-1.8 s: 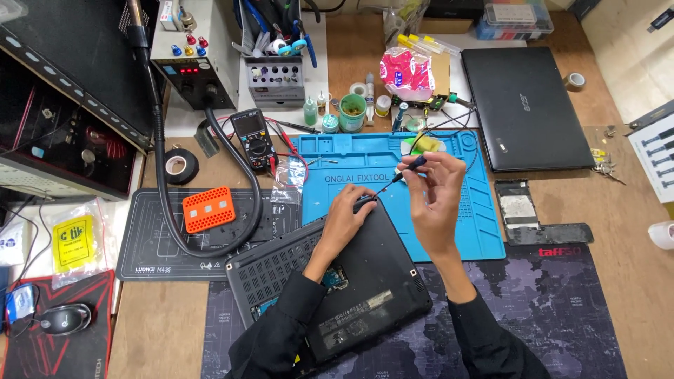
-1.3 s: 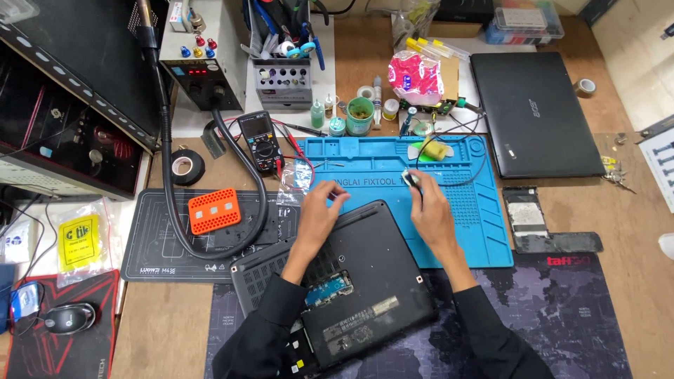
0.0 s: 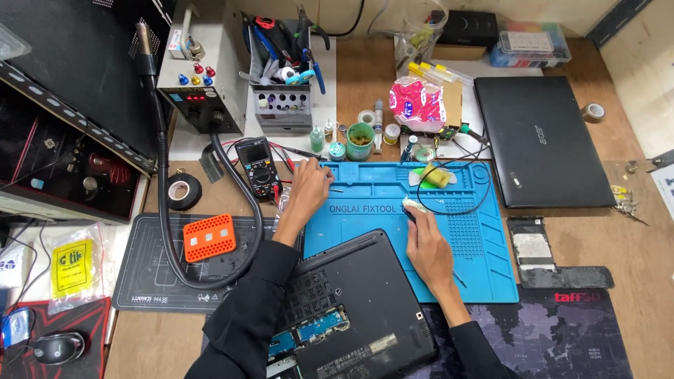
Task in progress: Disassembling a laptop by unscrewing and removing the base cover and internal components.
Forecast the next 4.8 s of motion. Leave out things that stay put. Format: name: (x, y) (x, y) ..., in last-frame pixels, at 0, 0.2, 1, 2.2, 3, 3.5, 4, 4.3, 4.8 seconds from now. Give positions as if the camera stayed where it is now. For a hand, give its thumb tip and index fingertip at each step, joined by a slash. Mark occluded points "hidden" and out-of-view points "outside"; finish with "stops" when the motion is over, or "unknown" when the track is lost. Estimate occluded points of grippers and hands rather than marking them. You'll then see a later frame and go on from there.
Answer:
dark-handled precision screwdriver: (412, 218) (410, 218) (346, 169) (343, 176) (342, 177) (335, 178) (332, 240) stops
left hand: (330, 180)/(329, 179) (330, 179)/(331, 181) (335, 179)/(332, 180) (306, 172)/(310, 168) (318, 167)/(318, 170) (317, 202)/(324, 197) (300, 255)/(310, 244) (299, 242)/(311, 230) (315, 242)/(328, 228)
right hand: (410, 222)/(404, 209) (411, 221)/(403, 208) (340, 184)/(341, 168) (338, 182)/(337, 169) (338, 181)/(337, 171) (339, 185)/(332, 178) (336, 238)/(349, 223) (334, 237)/(342, 225) (334, 238)/(340, 225)

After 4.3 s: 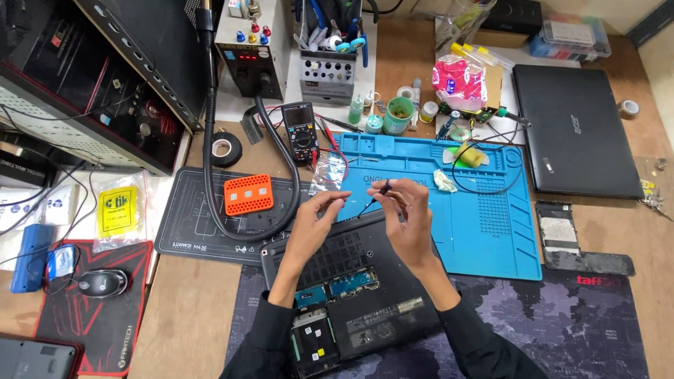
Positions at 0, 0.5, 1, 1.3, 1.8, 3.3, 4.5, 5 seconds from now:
black laptop with open bottom access bays: (356, 284) (356, 284) (356, 284) (356, 284) (358, 286) (376, 300) (376, 295) (385, 289)
dark-handled precision screwdriver: (376, 197) (374, 199) (373, 196) (379, 195) (429, 178) (506, 262) (490, 249) (487, 239)
left hand: (341, 200)/(352, 191) (362, 197)/(374, 186) (364, 201)/(377, 190) (370, 204)/(380, 199) (373, 217)/(367, 201) (315, 227)/(310, 244) (319, 235)/(311, 248) (325, 234)/(321, 241)
right hand: (380, 195)/(392, 181) (378, 197)/(388, 183) (365, 198)/(380, 185) (367, 194)/(384, 186) (432, 185)/(429, 161) (478, 243)/(469, 226) (467, 232)/(459, 216) (463, 225)/(460, 215)

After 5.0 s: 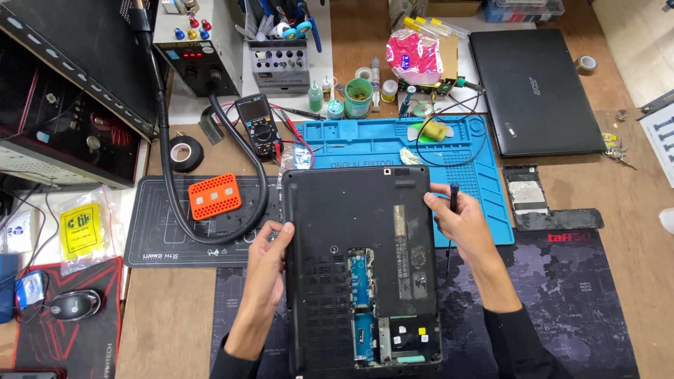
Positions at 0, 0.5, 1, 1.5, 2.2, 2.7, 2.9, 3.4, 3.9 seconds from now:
dark-handled precision screwdriver: (453, 211) (451, 206) (430, 203) (463, 172) (440, 160) (434, 155) (437, 152) (439, 142) (438, 141)
left hand: (292, 226)/(289, 233) (307, 230)/(305, 236) (316, 224)/(303, 236) (319, 231)/(299, 236) (385, 195)/(380, 200) (425, 165)/(430, 151) (428, 165)/(435, 157) (434, 154)/(446, 149) (430, 156)/(421, 158)
right hand: (428, 200)/(425, 190) (426, 203)/(427, 195) (412, 202)/(419, 195) (458, 176)/(446, 172) (443, 158)/(467, 144) (437, 156)/(459, 141) (436, 153)/(457, 135) (437, 139)/(451, 130) (426, 139)/(447, 131)

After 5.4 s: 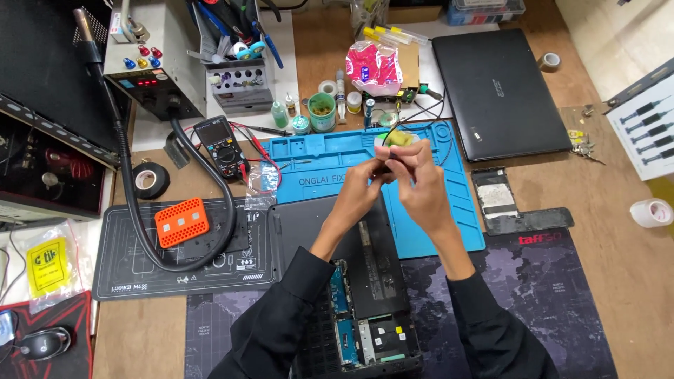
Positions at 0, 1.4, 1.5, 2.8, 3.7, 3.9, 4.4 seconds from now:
dark-handled precision screwdriver: (386, 166) (391, 169) (391, 168) (354, 173) (366, 170) (369, 171) (397, 211)
left hand: (395, 172)/(399, 176) (380, 188)/(386, 172) (370, 195)/(374, 180) (284, 166)/(290, 163) (277, 156)/(282, 152) (316, 191)/(316, 186) (344, 204)/(322, 204)
right hand: (384, 161)/(390, 156) (395, 165)/(403, 154) (387, 170)/(404, 149) (360, 174)/(369, 161) (371, 173)/(385, 160) (373, 172)/(388, 157) (401, 216)/(393, 201)

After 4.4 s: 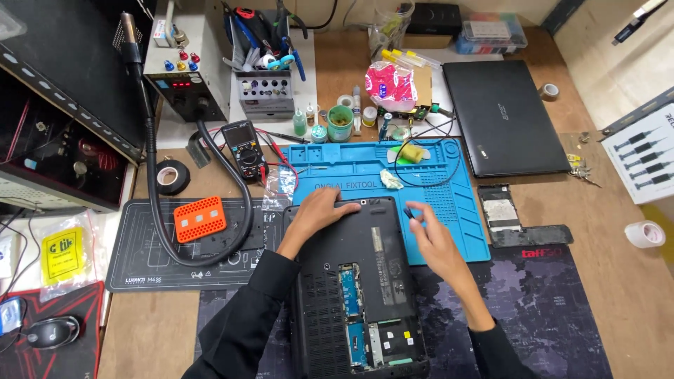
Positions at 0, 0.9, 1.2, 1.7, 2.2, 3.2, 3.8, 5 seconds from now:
black laptop with open bottom access bays: (355, 291) (332, 275) (314, 284) (316, 292) (318, 285) (307, 272) (310, 279) (311, 278)
dark-handled precision screwdriver: (411, 217) (426, 264) (435, 265) (440, 274) (448, 259) (419, 231) (408, 224) (419, 205)
left hand: (360, 209)/(336, 209) (287, 196)/(271, 214) (239, 215)/(238, 233) (233, 220)/(240, 230) (227, 222)/(234, 231) (226, 243)/(224, 257) (239, 252)/(222, 261) (375, 215)/(375, 212)
right hand: (415, 221)/(407, 207) (401, 279)/(402, 268) (413, 292)/(394, 253) (418, 322)/(386, 256) (418, 268)/(401, 236) (393, 224)/(393, 223) (387, 223)/(390, 218) (417, 206)/(439, 195)

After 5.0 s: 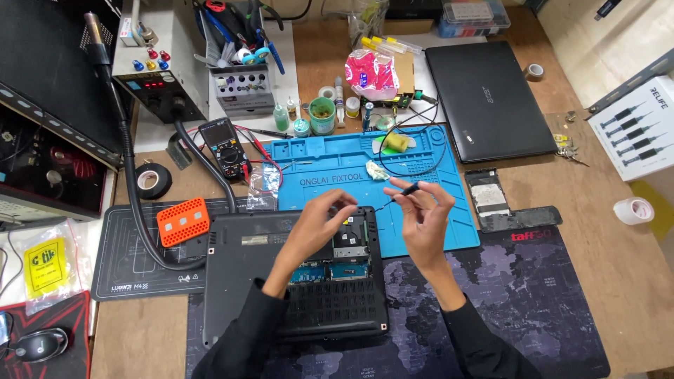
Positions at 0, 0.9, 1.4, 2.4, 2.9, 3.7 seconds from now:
dark-handled precision screwdriver: (400, 195) (385, 188) stops
left hand: (358, 208)/(358, 204) (384, 200)/(398, 200) (385, 193)/(392, 192) (387, 200)/(394, 192) (389, 200)/(382, 199) (383, 197)/(392, 185)
right hand: (398, 196)/(419, 184) (379, 186)/(390, 181) (375, 185)/(393, 177) (385, 188)/(392, 182) (386, 189)/(400, 185) (396, 184)/(398, 177)

